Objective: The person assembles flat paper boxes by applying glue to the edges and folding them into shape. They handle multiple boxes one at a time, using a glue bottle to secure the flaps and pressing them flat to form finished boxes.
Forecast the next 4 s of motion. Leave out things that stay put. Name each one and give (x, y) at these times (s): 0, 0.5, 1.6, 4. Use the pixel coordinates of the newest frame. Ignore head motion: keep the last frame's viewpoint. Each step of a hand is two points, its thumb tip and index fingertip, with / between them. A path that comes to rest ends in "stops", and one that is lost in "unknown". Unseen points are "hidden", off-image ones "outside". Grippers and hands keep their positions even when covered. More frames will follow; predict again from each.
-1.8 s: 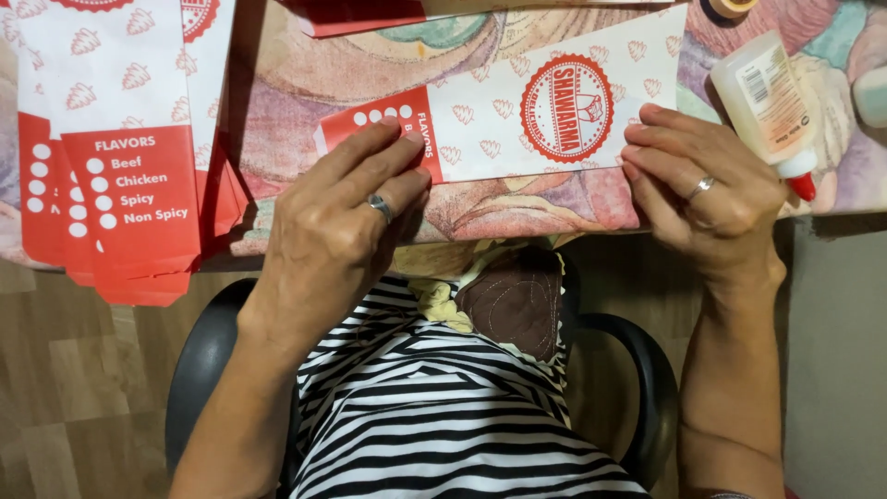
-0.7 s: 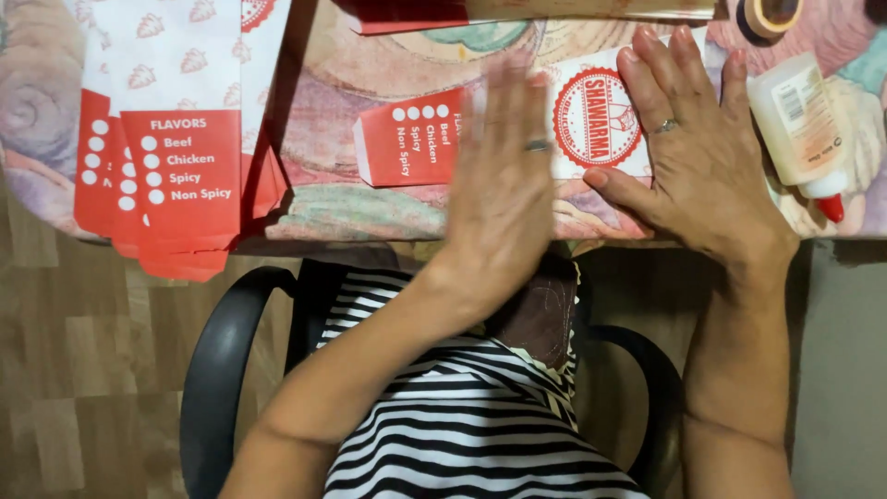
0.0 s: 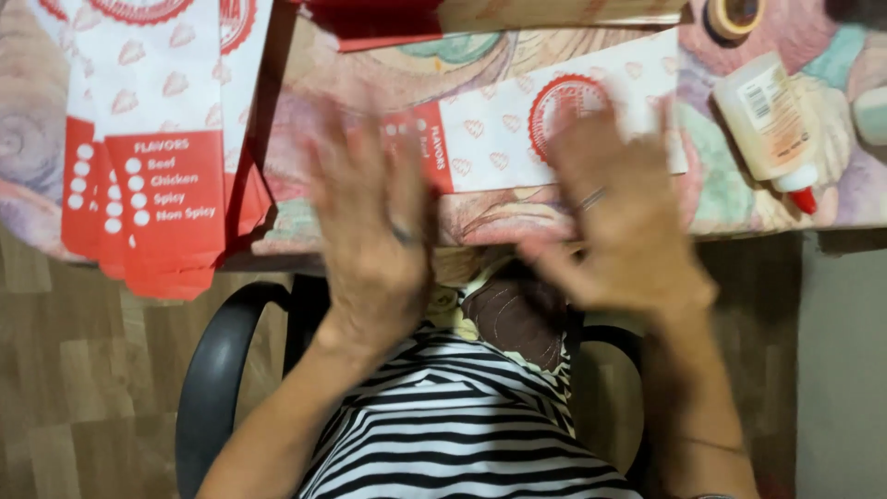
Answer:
glue bottle with red tip: (766, 128) (766, 128) (774, 110) (756, 165)
red and white shawarma paper box: (506, 129) (511, 167) (167, 101) (167, 101)
red and white shawarma paper box: hidden outside (520, 124) (535, 118)
left hand: (424, 170)/(413, 121) (504, 249)/(476, 211) (461, 186)/(450, 161) (416, 117)/(411, 122)
right hand: (520, 243)/(561, 114) (684, 193)/(711, 129) (782, 128)/(835, 80) (746, 192)/(826, 156)

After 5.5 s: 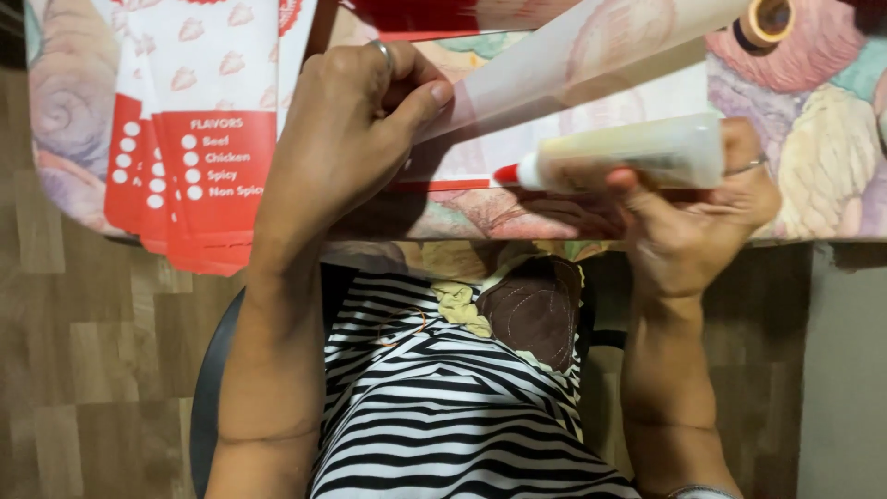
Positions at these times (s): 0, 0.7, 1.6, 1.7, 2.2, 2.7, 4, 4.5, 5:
glue bottle with red tip: (617, 157) (738, 114) (794, 108) stops
red and white shawarma paper box: (527, 111) (535, 125) (543, 121) (543, 121) (544, 122) (540, 127) (546, 128) (404, 118) (210, 69)
red and white shawarma paper box: hidden hidden hidden hidden hidden hidden hidden outside (534, 120)
left hand: (441, 88)/(437, 108) (468, 159)/(465, 149) (471, 183)/(467, 161) (463, 176)/(465, 163) (455, 182)/(465, 171) (488, 186)/(456, 183) (488, 192)/(469, 98) (282, 144)/(256, 87) (276, 98)/(263, 68)
right hand: (613, 171)/(666, 157) (775, 159)/(815, 122) (649, 175)/(655, 168) (650, 171)/(655, 163) (646, 157)/(651, 157) (597, 170)/(631, 56) (679, 203)/(749, 93) (616, 14)/(643, 0) (697, 141)/(720, 118)

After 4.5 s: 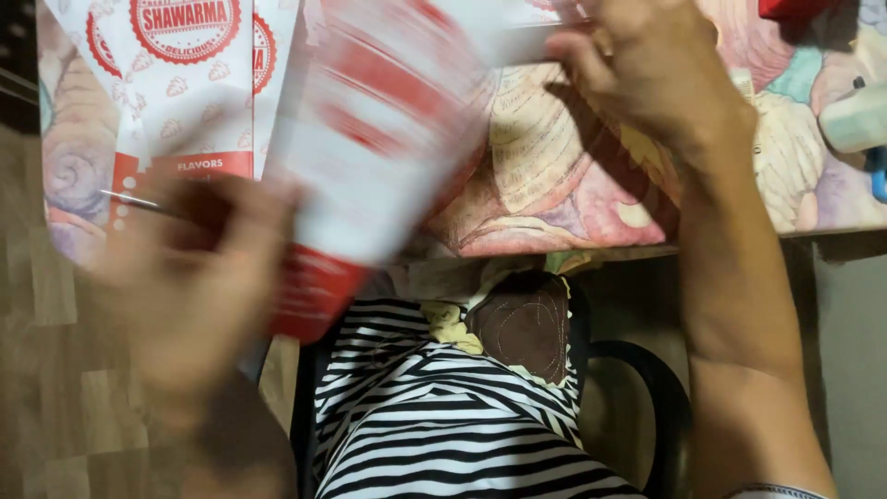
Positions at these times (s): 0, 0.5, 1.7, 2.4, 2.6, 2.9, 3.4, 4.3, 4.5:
glue bottle with red tip: (721, 117) (721, 117) (711, 164) (706, 166) (607, 166) (498, 169) (650, 138) (701, 121) (701, 121)
red and white shawarma paper box: (374, 152) (205, 124) (212, 142) stops
red and white shawarma paper box: (527, 30) (499, 144) (511, 145) (509, 142) (504, 136) (499, 116) (494, 145) stops
left hand: (268, 183)/(241, 138) (263, 144)/(249, 120) (428, 120)/(410, 129) (426, 115)/(399, 132) (421, 114)/(401, 133) (415, 111)/(402, 131) (434, 158)/(424, 149) (445, 191)/(438, 179) (442, 185)/(438, 182)
right hand: (563, 48)/(585, 34) (647, 152)/(663, 130) (699, 173)/(758, 139) (706, 177)/(765, 140) (607, 178)/(650, 142) (498, 181)/(543, 153) (692, 154)/(705, 140) (605, 185)/(607, 179) (608, 184)/(610, 178)

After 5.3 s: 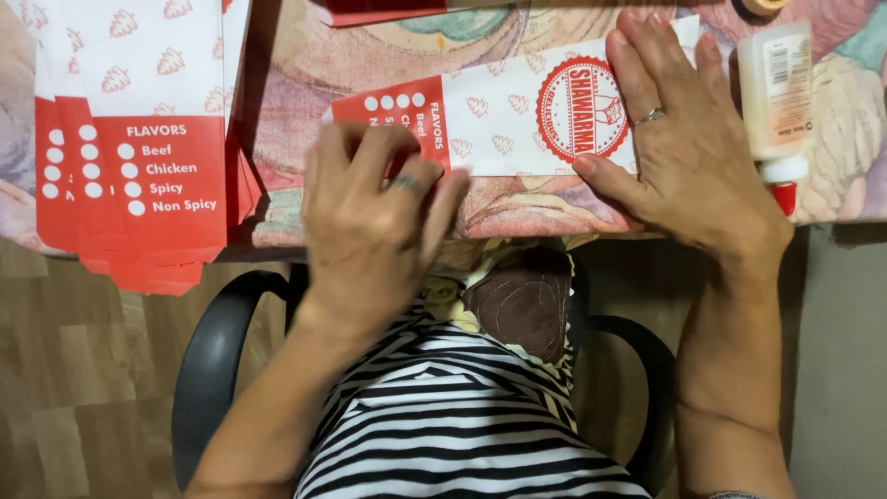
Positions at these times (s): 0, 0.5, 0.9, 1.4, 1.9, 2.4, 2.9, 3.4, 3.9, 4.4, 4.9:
glue bottle with red tip: (778, 108) (778, 108) (778, 108) (778, 108) (778, 108) (778, 108) (873, 140) (731, 156) (844, 151) (655, 156) (439, 180)
red and white shawarma paper box: (516, 114) (518, 116) (517, 113) (521, 114) (212, 78) (130, 73) (146, 107) stops
red and white shawarma paper box: hidden hidden hidden hidden hidden (514, 122) (514, 124) (516, 120) (514, 122) (509, 112) (514, 81)
left hand: (477, 162)/(423, 178) (407, 152)/(353, 65) (430, 160)/(349, 64) (528, 209)/(530, 113) (136, 75)/outside (277, 115)/(179, 90) (441, 169)/(425, 165) (410, 109)/(397, 115) (412, 105)/(404, 118) (406, 97)/(388, 122) (391, 84)/(378, 123)
right hand: (576, 161)/(613, 34) (577, 170)/(611, 37) (518, 277)/(553, 93) (688, 195)/(708, 115) unknown

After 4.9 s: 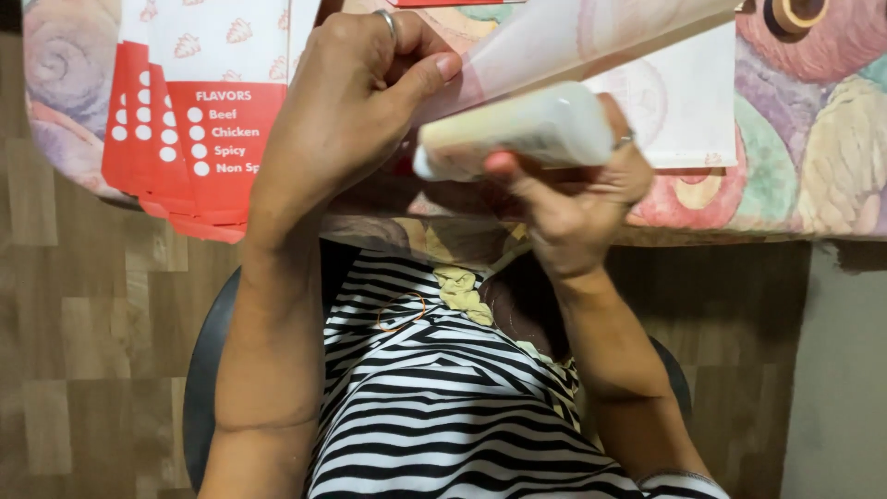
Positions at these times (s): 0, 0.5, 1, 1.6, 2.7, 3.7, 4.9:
glue bottle with red tip: (513, 134) (830, 103) (811, 96) (811, 96) (811, 96) (811, 96) outside
red and white shawarma paper box: (568, 67) (552, 116) (550, 113) (550, 112) (546, 110) (536, 148) (195, 52)
red and white shawarma paper box: hidden hidden hidden hidden hidden outside (560, 106)
left hand: (451, 60)/(434, 97) (486, 162)/(473, 142) (488, 159)/(477, 153) (480, 169)/(480, 151) (505, 156)/(504, 75) (553, 222)/(566, 145) (478, 133)/(483, 132)
right hand: (499, 155)/(540, 120) (856, 74)/(861, 60) (668, 167)/(672, 156) (665, 156)/(674, 158) (600, 161)/(640, 37) outside (857, 152)/(875, 125)

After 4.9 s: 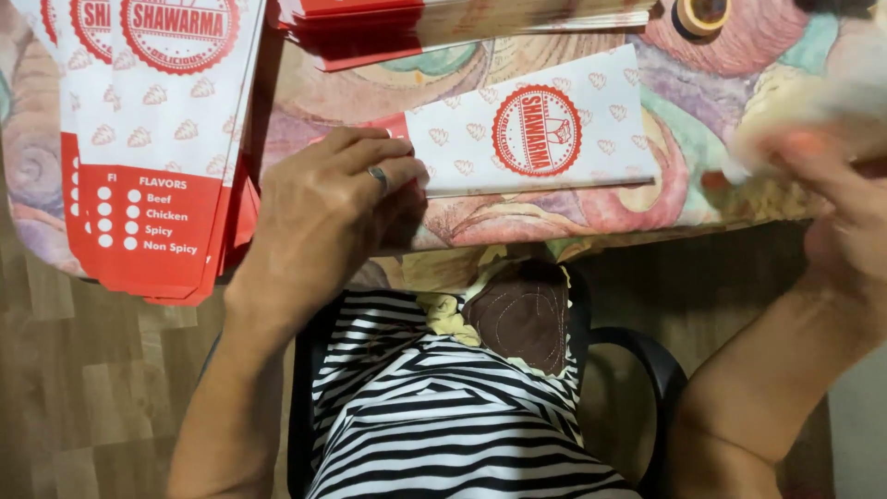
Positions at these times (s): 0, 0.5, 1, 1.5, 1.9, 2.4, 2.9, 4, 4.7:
glue bottle with red tip: (818, 125) (647, 156) (777, 162) (590, 162) (429, 165) (732, 112) (728, 102) stops
red and white shawarma paper box: (482, 141) (482, 126) (484, 122) (485, 118) (489, 89) (473, 140) stops
left hand: (413, 176)/(417, 175) (389, 123)/(375, 132) (385, 118)/(381, 128) (376, 104)/(376, 125) (370, 101)/(365, 131) (413, 185)/(398, 177) (408, 190)/(401, 176) (416, 213)/(401, 193) (409, 173)/(344, 104)
right hand: (783, 139)/(799, 110) (629, 166)/(694, 143) (778, 163)/(859, 123) (577, 173)/(640, 144) (423, 183)/(476, 141) (759, 106)/(761, 90) (624, 166)/(633, 152) (507, 173)/(506, 76) (547, 178)/(575, 58)

